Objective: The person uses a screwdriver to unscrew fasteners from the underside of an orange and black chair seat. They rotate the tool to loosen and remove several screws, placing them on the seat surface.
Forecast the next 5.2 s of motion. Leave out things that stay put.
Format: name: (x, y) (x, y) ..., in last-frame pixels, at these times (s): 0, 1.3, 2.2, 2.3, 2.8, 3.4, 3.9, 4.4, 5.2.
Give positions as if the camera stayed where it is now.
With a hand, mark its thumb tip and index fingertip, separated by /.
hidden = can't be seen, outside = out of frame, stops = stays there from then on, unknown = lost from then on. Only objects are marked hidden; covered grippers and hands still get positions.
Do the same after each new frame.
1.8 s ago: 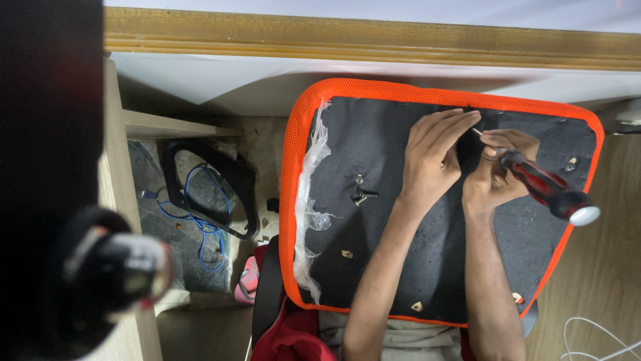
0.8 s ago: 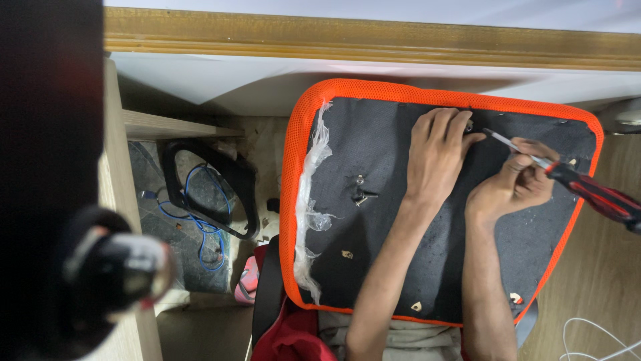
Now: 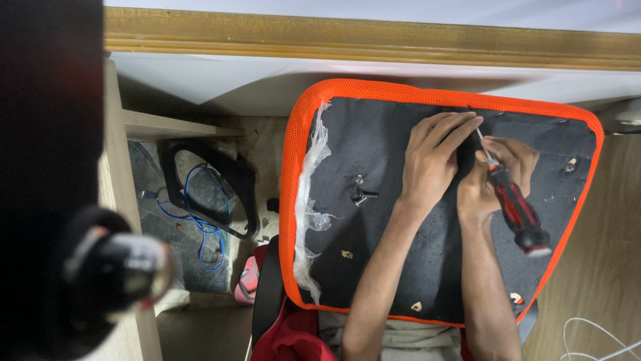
red and black screwdriver: (504, 188) (503, 182) (471, 169) (468, 168) (483, 166) (484, 167) (477, 170) (483, 167) (482, 162)
left hand: (460, 141)/(476, 118) (429, 141)/(447, 118) (439, 137)/(447, 124) (439, 138)/(444, 124) (442, 136)/(453, 124) (443, 137)/(448, 124) (438, 140)/(454, 122) (445, 140)/(455, 122) (446, 140)/(458, 123)
right hand: (478, 146)/(483, 147) (466, 146)/(475, 145) (443, 140)/(444, 142) (444, 137)/(447, 139) (454, 143)/(447, 136) (444, 139)/(458, 137) (451, 144)/(446, 141) (450, 139)/(463, 137) (459, 138)/(464, 132)

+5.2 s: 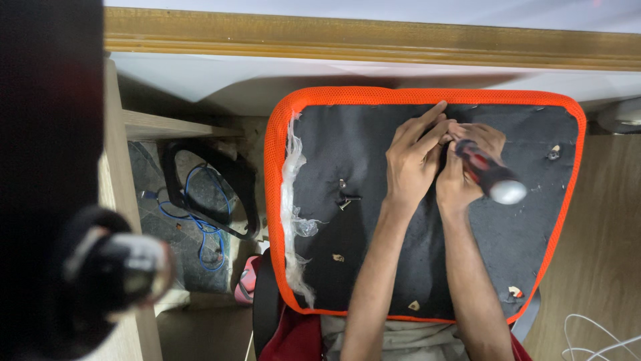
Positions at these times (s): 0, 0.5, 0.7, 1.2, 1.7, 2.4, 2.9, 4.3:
red and black screwdriver: (473, 158) (473, 162) (481, 160) (502, 156) (503, 163) (502, 161) (496, 159) (523, 166)
left hand: (437, 138)/(449, 120) (445, 140)/(455, 120) (445, 139)/(456, 119) (446, 138)/(457, 122) (450, 139)/(461, 121) (451, 137)/(460, 119) (446, 139)/(460, 123) (445, 132)/(456, 106)
right hand: (450, 136)/(455, 129) (452, 134)/(453, 134) (451, 138)/(451, 137) (462, 138)/(459, 130) (458, 136)/(468, 136) (465, 133)/(460, 132) (456, 139)/(462, 131) (477, 134)/(475, 134)

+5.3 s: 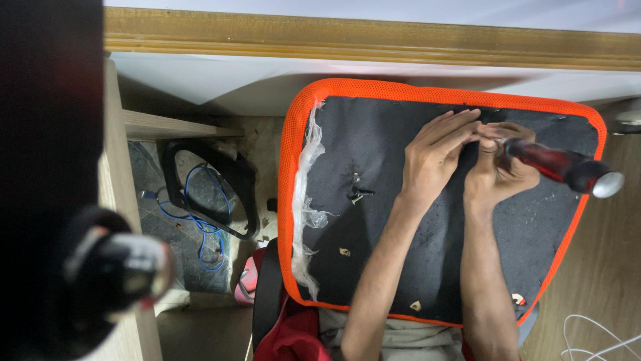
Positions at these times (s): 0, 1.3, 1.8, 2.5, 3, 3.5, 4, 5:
red and black screwdriver: (531, 154) (543, 166) (569, 171) (593, 188) (589, 218) (586, 226) (571, 236) (548, 245)
left hand: (464, 135)/(477, 120) (460, 135)/(473, 112) (460, 130)/(464, 108) (467, 179)/(470, 162) (475, 195)/(488, 182) (478, 200)/(492, 183) (470, 203)/(478, 189) (488, 216)/(499, 207)
right hand: (484, 132)/(487, 130) (499, 138)/(497, 133) (521, 142)/(525, 141) (558, 175)/(562, 175) (563, 206)/(565, 207) (556, 211)/(557, 214) (539, 209)/(534, 216) (519, 208)/(519, 214)

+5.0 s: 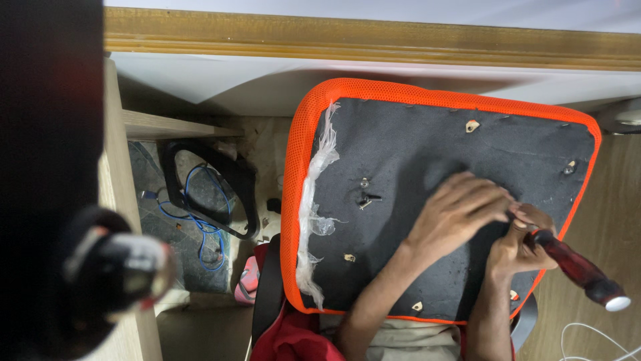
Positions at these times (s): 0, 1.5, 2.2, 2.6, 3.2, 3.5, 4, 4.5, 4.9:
red and black screwdriver: (551, 247) (543, 241) (540, 245) (556, 239) (558, 244) (535, 243) (537, 233) (535, 230) (526, 231)
orange and black chair seat: (431, 203) (431, 203) (431, 203) (431, 203) (431, 201) (421, 203) (410, 206) stops
left hand: (491, 217)/(502, 208) (504, 213)/(514, 205) (505, 216)/(513, 206) (503, 219)/(513, 206) (505, 217)/(511, 208) (493, 210)/(501, 199) (481, 206)/(487, 191) (474, 199)/(477, 188) (475, 203)/(485, 193)
right hand: (522, 209)/(522, 215) (527, 243)/(555, 236) (531, 238)/(541, 232) (529, 228)/(552, 217) (517, 210)/(533, 218) (502, 217)/(507, 211) (496, 212)/(498, 200) (487, 206)/(493, 199) (487, 207)/(486, 190)

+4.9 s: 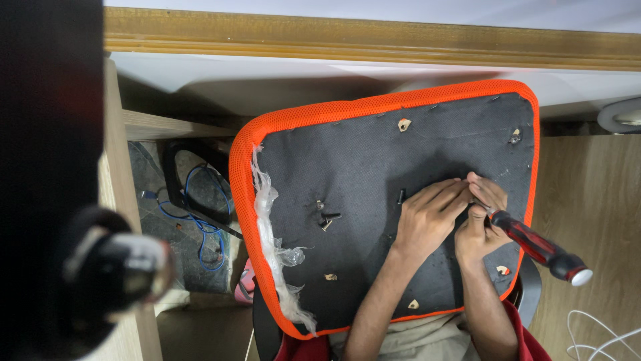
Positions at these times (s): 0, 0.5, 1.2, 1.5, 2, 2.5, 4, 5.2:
red and black screwdriver: (511, 227) (521, 226) (512, 226) (503, 230) (499, 237) (513, 229) (519, 242) (501, 238)
orange and black chair seat: (394, 206) (394, 206) (394, 206) (394, 206) (394, 206) (394, 206) (407, 206) (405, 206)
left hand: (461, 200)/(470, 189) (462, 202)/(469, 189) (459, 197)/(462, 190) (455, 193)/(459, 189) (461, 199)/(465, 188) (463, 203)/(467, 191) (468, 211)/(482, 194) (449, 254)/(449, 246)
right hand: (473, 204)/(471, 186) (484, 202)/(472, 186) (473, 206)/(477, 190) (466, 208)/(476, 192) (464, 211)/(468, 199) (473, 208)/(472, 193) (486, 216)/(489, 210) (479, 208)/(482, 209)

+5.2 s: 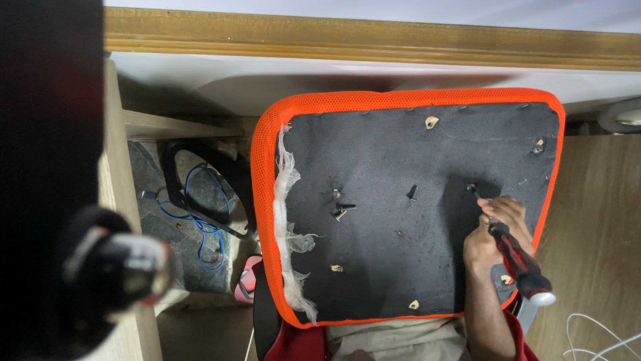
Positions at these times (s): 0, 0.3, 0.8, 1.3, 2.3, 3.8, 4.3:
red and black screwdriver: (504, 239) (517, 236) (530, 234) (530, 229) (533, 230) (526, 231) (527, 237)
left hand: (452, 253)/(452, 245) (467, 253)/(467, 246) (474, 211)/(492, 187) (474, 205)/(490, 192) (469, 207)/(486, 191) (472, 207)/(487, 193) (476, 203)/(483, 196)
right hand: (482, 208)/(485, 209) (488, 210)/(494, 207) (495, 203)/(496, 206) (490, 211)/(511, 204) (493, 208)/(507, 205) (488, 213)/(492, 202) (486, 212)/(507, 212)

